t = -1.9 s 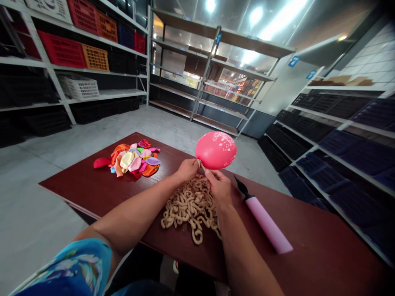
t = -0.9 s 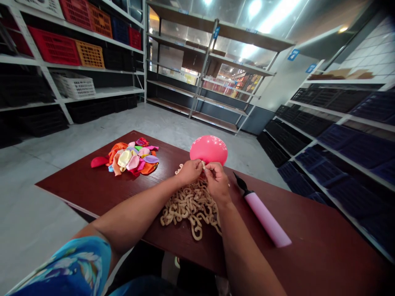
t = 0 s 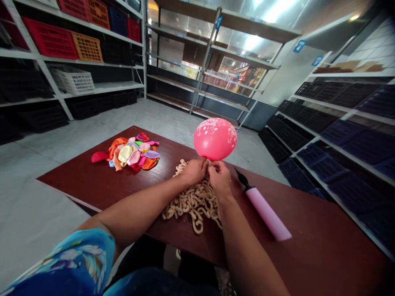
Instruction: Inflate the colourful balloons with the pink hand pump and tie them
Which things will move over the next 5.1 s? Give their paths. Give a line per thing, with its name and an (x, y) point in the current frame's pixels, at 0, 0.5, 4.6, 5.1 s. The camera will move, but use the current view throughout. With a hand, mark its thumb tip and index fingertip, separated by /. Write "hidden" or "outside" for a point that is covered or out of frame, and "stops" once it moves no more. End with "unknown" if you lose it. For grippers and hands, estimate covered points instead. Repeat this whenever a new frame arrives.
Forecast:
orange balloon: hidden hidden (169, 145) (201, 143)
left hand: (207, 162)/(207, 165) (205, 158)/(204, 164) (201, 164)/(199, 166) (204, 159)/(200, 150)
right hand: (210, 165)/(211, 167) (209, 163)/(208, 163) (176, 135)/(177, 136) (209, 138)/(210, 137)

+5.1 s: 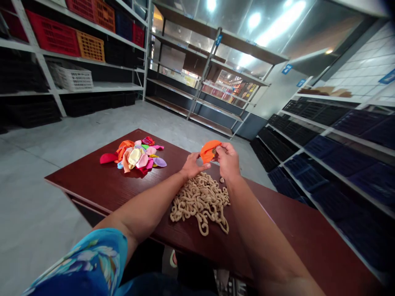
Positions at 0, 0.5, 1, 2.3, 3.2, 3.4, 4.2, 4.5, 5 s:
orange balloon: (209, 150) (186, 151) (172, 154) (173, 155) (174, 156) (175, 157) (167, 150) (155, 139) (166, 138)
pink hand pump: hidden (270, 215) (253, 201) (212, 180) (214, 176) (215, 177) (217, 171) (222, 173) (215, 171)
left hand: (211, 165)/(205, 156) (197, 151)/(199, 154) (187, 150)/(185, 149) (187, 150)/(185, 151) (184, 146)/(191, 152) (185, 146)/(189, 154) (175, 137)/(178, 148) (169, 135)/(173, 144) (179, 136)/(182, 148)
right hand: (217, 146)/(217, 146) (216, 164)/(219, 153) (246, 206)/(256, 200) (210, 187)/(211, 173) (207, 182)/(210, 168) (207, 183)/(209, 169) (216, 181)/(218, 174) (223, 182)/(225, 176) (213, 181)/(217, 177)

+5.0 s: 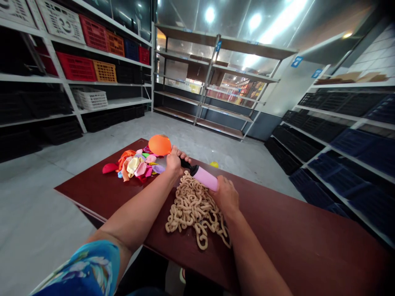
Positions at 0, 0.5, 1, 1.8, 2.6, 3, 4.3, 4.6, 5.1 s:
orange balloon: (160, 146) (149, 146) (152, 144) (158, 146) (155, 145) (148, 145) (152, 140) (157, 140) (143, 140)
pink hand pump: (205, 178) (211, 179) (205, 178) (204, 178) (206, 178) (211, 178) (209, 179) (206, 178) (213, 179)
left hand: (174, 143)/(177, 155) (167, 143)/(169, 153) (171, 144)/(172, 155) (176, 146)/(178, 157) (176, 146)/(176, 157) (170, 146)/(172, 153) (176, 146)/(175, 155) (179, 147)/(178, 157) (169, 144)/(169, 152)
right hand: (214, 187)/(218, 183) (222, 188)/(225, 184) (215, 188)/(219, 183) (213, 187)/(217, 184) (216, 189)/(218, 180) (221, 189)/(224, 184) (220, 189)/(222, 183) (215, 188)/(218, 183) (226, 189)/(227, 183)

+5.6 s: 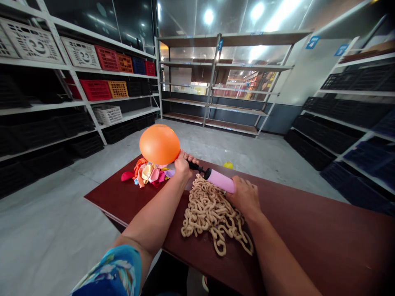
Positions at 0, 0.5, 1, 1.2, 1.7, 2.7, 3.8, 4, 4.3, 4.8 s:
orange balloon: (159, 145) (157, 145) (153, 143) (149, 143) (161, 143) (157, 144) (150, 144) (150, 144) (162, 144) (148, 145)
pink hand pump: (219, 180) (224, 181) (223, 180) (230, 181) (219, 180) (220, 180) (226, 180) (227, 181) (218, 181) (228, 179)
left hand: (185, 149)/(185, 159) (182, 149)/(182, 158) (181, 147)/(182, 157) (176, 147)/(178, 155) (187, 149)/(189, 160) (184, 150)/(186, 158) (178, 149)/(180, 156) (177, 149)/(180, 156) (187, 151)/(189, 160) (175, 148)/(178, 156)
right hand: (231, 190)/(234, 184) (239, 192)/(240, 185) (235, 191)/(238, 184) (243, 192)/(244, 186) (227, 190)/(230, 183) (231, 191)/(232, 181) (236, 190)/(236, 179) (237, 190)/(238, 180) (224, 190)/(226, 175) (239, 188)/(240, 175)

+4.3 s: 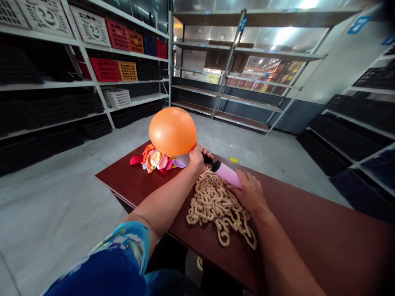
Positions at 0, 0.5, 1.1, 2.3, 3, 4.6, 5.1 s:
orange balloon: (173, 132) (158, 131) (169, 130) (154, 129) (182, 139) hidden hidden
pink hand pump: (227, 174) (237, 174) (227, 174) (237, 177) (254, 193) (288, 220) (288, 220)
left hand: (198, 141)/(199, 151) (185, 137)/(188, 145) (195, 140)/(196, 150) (186, 136)/(188, 145) (211, 150)/(213, 162) unknown
right hand: (232, 184)/(236, 170) (248, 184)/(250, 172) (235, 184)/(237, 170) (244, 186)/(244, 172) (225, 183)/(227, 170) unknown

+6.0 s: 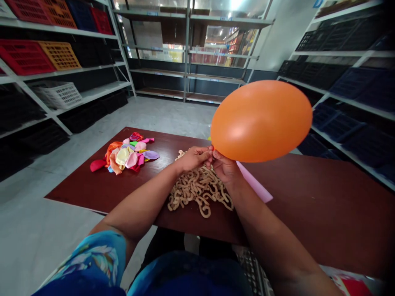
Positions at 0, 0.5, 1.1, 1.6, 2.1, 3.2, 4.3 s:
orange balloon: (261, 121) (174, 111) (188, 106) (214, 116) (214, 120) (195, 113) (217, 113)
piece of beige rope: hidden (196, 176) (234, 143) (203, 149) (209, 154) (176, 139) (200, 145)
left hand: (214, 152)/(212, 161) (182, 133)/(184, 138) (187, 133)/(189, 139) (204, 142)/(204, 148) (211, 151)/(211, 156) (189, 136)/(189, 140) (198, 140)/(195, 146)
right hand: (214, 152)/(211, 149) (200, 175)/(197, 174) (238, 144)/(235, 140) (209, 156)/(201, 153) (212, 154)/(211, 155) (182, 144)/(174, 148) (205, 148)/(205, 154)

